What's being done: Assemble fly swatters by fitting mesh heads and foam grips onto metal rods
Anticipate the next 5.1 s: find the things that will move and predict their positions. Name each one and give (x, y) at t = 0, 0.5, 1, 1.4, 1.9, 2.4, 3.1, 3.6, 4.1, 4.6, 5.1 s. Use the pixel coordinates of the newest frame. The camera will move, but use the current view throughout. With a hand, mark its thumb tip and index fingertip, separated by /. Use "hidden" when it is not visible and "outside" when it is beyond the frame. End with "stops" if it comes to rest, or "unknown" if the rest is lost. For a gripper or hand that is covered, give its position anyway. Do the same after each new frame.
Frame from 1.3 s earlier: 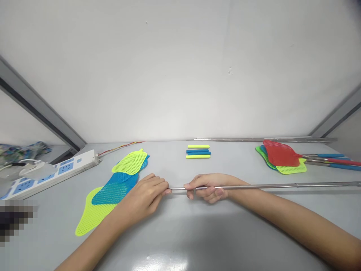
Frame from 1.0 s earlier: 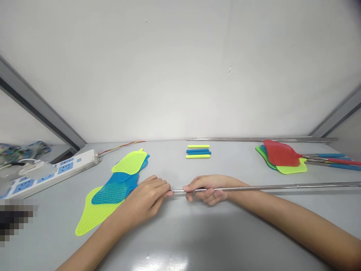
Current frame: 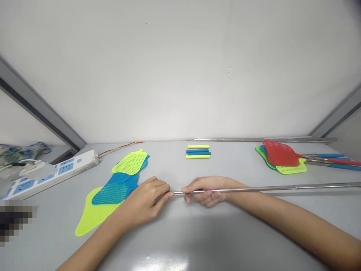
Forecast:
left hand: (172, 194)/(164, 204) (173, 193)/(164, 203) (173, 193)/(164, 201) (172, 192)/(165, 200) (173, 192)/(165, 200) (172, 192)/(165, 200) (174, 195)/(167, 205) (176, 199)/(172, 209) (177, 200)/(173, 209) (177, 198)/(174, 207) (174, 194)/(169, 201)
right hand: (187, 192)/(188, 203) (187, 192)/(187, 203) (187, 190)/(186, 201) (187, 189)/(186, 200) (187, 188)/(186, 199) (187, 188)/(186, 200) (186, 194)/(187, 206) (185, 197)/(187, 210) (184, 198)/(187, 212) (185, 196)/(186, 209) (185, 191)/(184, 203)

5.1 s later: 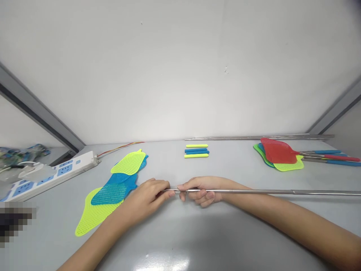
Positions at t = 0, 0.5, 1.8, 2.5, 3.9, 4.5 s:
left hand: (173, 193)/(167, 200) (173, 192)/(162, 203) (176, 198)/(170, 208) (176, 197)/(171, 208) (176, 196)/(171, 207) (171, 197)/(158, 203)

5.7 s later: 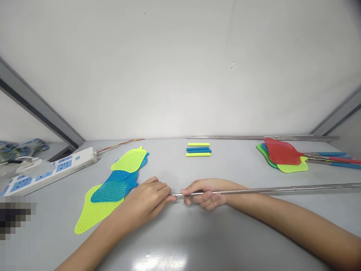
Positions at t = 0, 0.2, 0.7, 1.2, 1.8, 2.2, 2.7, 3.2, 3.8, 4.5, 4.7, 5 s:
left hand: (173, 198)/(164, 204) (174, 198)/(164, 205) (175, 198)/(165, 204) (174, 196)/(165, 203) (175, 196)/(165, 203) (175, 195)/(165, 203) (175, 197)/(165, 204) (178, 202)/(174, 207) (178, 202)/(171, 207) (177, 197)/(169, 205) stops
right hand: (186, 193)/(187, 204) (186, 194)/(188, 206) (186, 193)/(187, 205) (185, 191)/(186, 203) (185, 191)/(185, 203) (186, 191)/(186, 203) (186, 193)/(187, 204) (185, 197)/(189, 212) (184, 196)/(186, 210) (185, 191)/(185, 204) stops

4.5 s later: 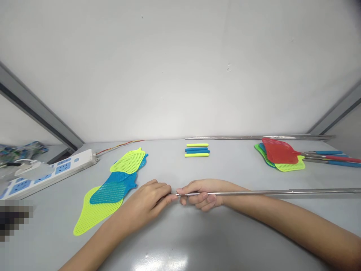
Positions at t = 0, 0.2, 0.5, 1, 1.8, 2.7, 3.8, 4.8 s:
left hand: (175, 198)/(167, 205) (173, 195)/(165, 203) (174, 197)/(166, 204) (173, 196)/(166, 204) (175, 202)/(174, 208) (171, 197)/(165, 208) (173, 193)/(174, 198) (161, 179)/(158, 188)
right hand: (183, 192)/(183, 205) (183, 190)/(183, 204) (183, 191)/(182, 203) (183, 191)/(183, 203) (181, 197)/(184, 210) (182, 192)/(183, 206) (182, 191)/(182, 204) (183, 180)/(183, 193)

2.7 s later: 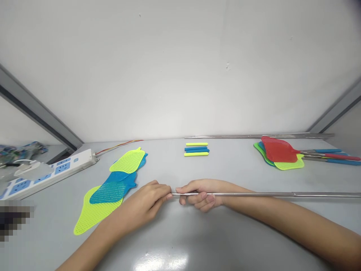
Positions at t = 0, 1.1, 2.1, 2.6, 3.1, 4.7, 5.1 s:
telescopic metal rod: (254, 194) (253, 196) (251, 195) (241, 191) (240, 184) (243, 184) (247, 184)
left hand: (171, 196)/(165, 208) (172, 192)/(174, 197) (161, 178)/(158, 187) (141, 172)/(139, 173) unknown
right hand: (182, 192)/(182, 205) (181, 190)/(182, 203) (183, 179)/(182, 192) (184, 176)/(191, 184) (187, 176)/(196, 180) (189, 176)/(199, 180) (188, 179)/(198, 183)

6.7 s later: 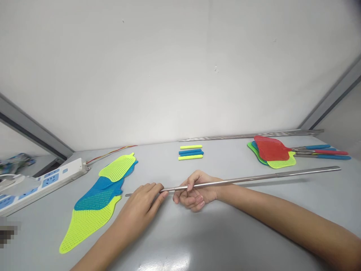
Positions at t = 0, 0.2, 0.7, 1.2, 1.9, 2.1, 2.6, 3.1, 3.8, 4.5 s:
telescopic metal rod: (232, 181) (227, 175) (226, 187) (230, 188) (232, 191) (232, 192) (234, 194) (227, 195) (231, 196) (233, 185)
left hand: (167, 195)/(163, 201) (165, 193)/(161, 200) (164, 195)/(156, 205) (166, 197)/(157, 208) (166, 200)/(159, 212) (167, 202)/(160, 213) (168, 203)/(162, 215) (171, 198)/(164, 207) (170, 194)/(157, 207) (164, 188)/(149, 201)
right hand: (190, 189)/(177, 202) (186, 183)/(176, 196) (180, 192)/(175, 202) (180, 195)/(173, 208) (179, 200)/(174, 213) (179, 201)/(175, 215) (178, 205)/(174, 218) (179, 196)/(176, 207) (178, 194)/(174, 206) (180, 186)/(187, 191)

